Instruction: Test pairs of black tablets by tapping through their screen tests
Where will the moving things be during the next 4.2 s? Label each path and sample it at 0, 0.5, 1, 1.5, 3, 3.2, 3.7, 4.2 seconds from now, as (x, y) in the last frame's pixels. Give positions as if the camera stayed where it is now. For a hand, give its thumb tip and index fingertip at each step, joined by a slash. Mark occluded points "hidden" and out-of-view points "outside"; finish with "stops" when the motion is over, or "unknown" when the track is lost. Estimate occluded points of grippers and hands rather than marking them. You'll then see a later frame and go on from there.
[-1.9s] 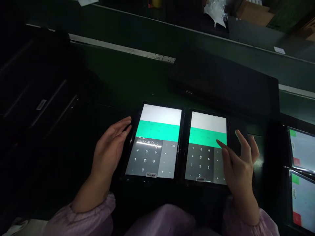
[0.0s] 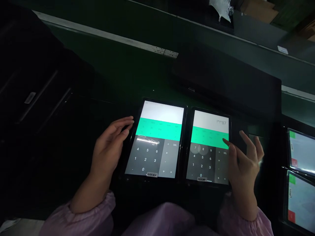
left hand: (131, 128)/(132, 123) (132, 127)/(132, 123) (126, 134)/(139, 128) (98, 133)/(114, 126) (125, 129)/(130, 111) (117, 122)/(124, 109) (132, 106)/(138, 95) (136, 111)/(140, 93)
right hand: (227, 147)/(220, 141) (227, 147)/(220, 141) (205, 149)/(195, 143) (161, 138)/(160, 132) (161, 134)/(158, 131) (163, 135)/(159, 127) (196, 133)/(194, 126) (217, 142)/(211, 131)

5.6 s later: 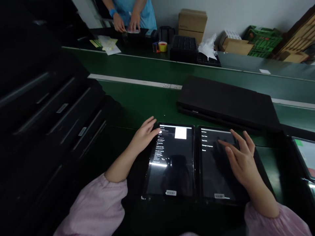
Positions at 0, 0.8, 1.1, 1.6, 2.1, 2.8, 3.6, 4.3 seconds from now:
left hand: (160, 128)/(158, 118) (160, 129)/(159, 120) (160, 131)/(161, 120) (158, 133)/(161, 121) (158, 132)/(161, 121) (159, 130)/(160, 121) (159, 130)/(160, 122) (149, 135)/(150, 127)
right hand: (227, 148)/(218, 141) (239, 155)/(228, 150) (233, 157)/(222, 153) (228, 163)/(218, 157) (221, 166)/(213, 163) (232, 148)/(225, 140) (236, 149)/(227, 147) (244, 148)/(234, 145)

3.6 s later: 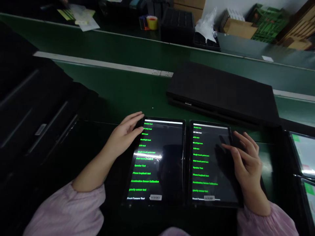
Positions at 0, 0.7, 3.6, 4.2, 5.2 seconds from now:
black tablet with mountain lock screen: hidden hidden hidden (155, 164) (161, 161)
black tablet with fox lock screen: hidden hidden hidden (244, 181) (227, 163)
black foam tray: hidden hidden hidden (198, 172) (197, 164)
left hand: (144, 127)/(146, 116) (129, 134)/(132, 122) unknown
right hand: (232, 148)/(222, 145) (241, 147)/(229, 143) (265, 148)/(239, 139) (284, 164)/(271, 153) (240, 141)/(243, 130)

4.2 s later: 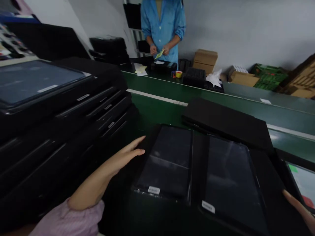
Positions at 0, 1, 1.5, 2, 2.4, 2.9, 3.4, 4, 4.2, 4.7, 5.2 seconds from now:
black tablet with mountain lock screen: (167, 162) (172, 160) (173, 156) (175, 158) stops
black tablet with fox lock screen: (232, 182) (223, 173) (223, 172) stops
black foam tray: (198, 170) (198, 164) stops
left hand: (144, 147)/(147, 140) (193, 133)/(191, 132) (164, 131)/(161, 126) unknown
right hand: (274, 183)/(268, 177) (235, 156)/(238, 150) (238, 158)/(242, 150) (248, 164)/(250, 153) (243, 179)/(234, 175) (245, 175)/(247, 159) (239, 214)/(226, 208) (225, 202)/(214, 196) (220, 200)/(210, 197) (222, 199)/(212, 190) (225, 199)/(217, 194)

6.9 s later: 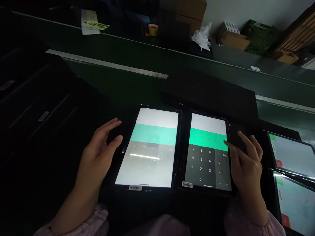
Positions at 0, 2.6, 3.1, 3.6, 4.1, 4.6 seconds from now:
right hand: (231, 149)/(223, 144) (169, 153)/(163, 140) (168, 149)/(164, 139) (150, 158)/(143, 148) (160, 153)/(155, 143) (163, 147)/(161, 139)

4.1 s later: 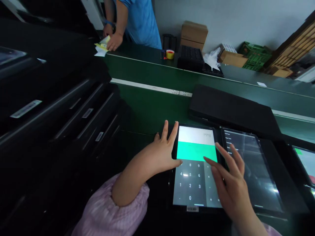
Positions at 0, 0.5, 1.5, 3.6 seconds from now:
left hand: (182, 162)/(175, 122) (181, 154)/(173, 120) (179, 134)/(177, 122) (178, 131)/(179, 122)
right hand: (212, 169)/(202, 159) (213, 164)/(204, 155) (244, 153)/(236, 146) (252, 149)/(240, 141)

